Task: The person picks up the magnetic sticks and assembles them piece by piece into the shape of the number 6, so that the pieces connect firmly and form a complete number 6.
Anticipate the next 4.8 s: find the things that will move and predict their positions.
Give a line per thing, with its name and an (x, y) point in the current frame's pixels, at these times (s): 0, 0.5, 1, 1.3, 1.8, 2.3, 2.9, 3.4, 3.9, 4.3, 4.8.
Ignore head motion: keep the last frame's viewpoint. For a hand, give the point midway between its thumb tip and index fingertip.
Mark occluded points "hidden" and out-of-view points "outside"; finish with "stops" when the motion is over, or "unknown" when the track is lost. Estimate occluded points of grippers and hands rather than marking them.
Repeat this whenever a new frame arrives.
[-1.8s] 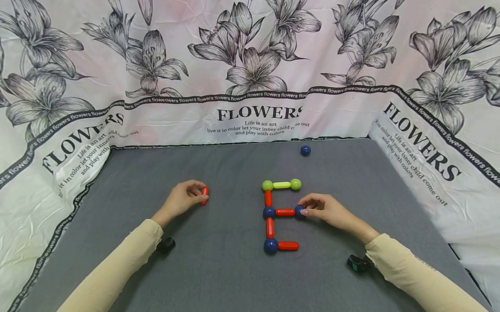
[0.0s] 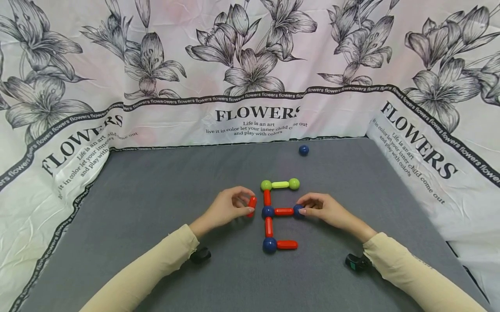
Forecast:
red magnetic stick: (252, 206) (284, 225) (288, 230) (288, 231) (288, 232) (288, 232) (288, 232) (288, 232) (287, 232) (288, 229) (293, 228)
left hand: (258, 203) (291, 223) (294, 230) (294, 231) (293, 223) (276, 225) (272, 236) stops
right hand: (302, 207) (302, 207) (302, 206) (302, 206) (303, 206) (302, 207) (302, 205) (291, 228) (290, 232) (292, 229) (297, 227)

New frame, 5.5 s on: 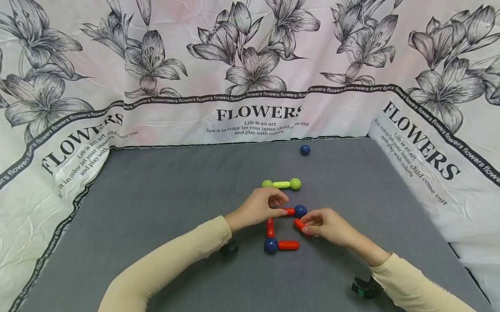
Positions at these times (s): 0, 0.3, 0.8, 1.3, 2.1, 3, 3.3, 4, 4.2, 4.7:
left hand: (290, 207) (298, 208) (300, 209) (301, 210) (300, 211) (286, 208) (279, 231) (281, 246) stops
right hand: (304, 226) (306, 228) (305, 227) (305, 227) (305, 228) (314, 218) (319, 195) (313, 148) (308, 147) (307, 153)

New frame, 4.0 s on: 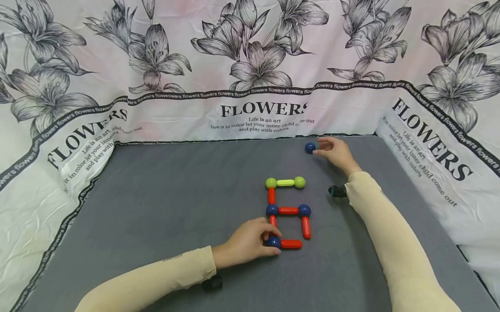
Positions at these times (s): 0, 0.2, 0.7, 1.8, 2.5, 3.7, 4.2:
blue magnetic ball: (310, 148) (310, 148) (311, 152) (312, 207) (312, 240) (311, 245) (311, 245)
right hand: (318, 146) (313, 145) (313, 151) (313, 207) (312, 239) (315, 229) (312, 224)

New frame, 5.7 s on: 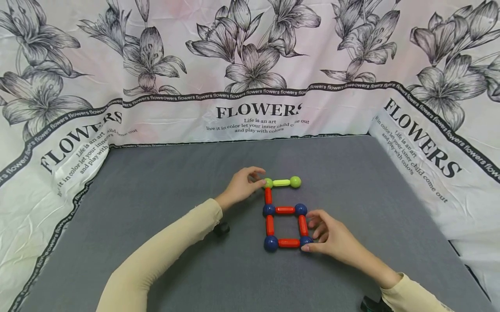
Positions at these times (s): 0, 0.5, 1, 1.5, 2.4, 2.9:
red magnetic stick: (303, 225) (303, 225) (301, 221) (296, 213) (281, 194) (275, 185)
blue magnetic ball: (306, 244) (307, 243) (306, 238) (300, 229) (285, 206) (277, 197)
magnetic stick and ball assembly: (283, 211) (283, 211) (282, 208) (276, 202) (263, 184) (259, 177)
left hand: (270, 178) (275, 181) (274, 179) (268, 174) (257, 159) (253, 153)
right hand: (307, 231) (308, 242) (307, 239) (301, 229) (285, 207) (278, 198)

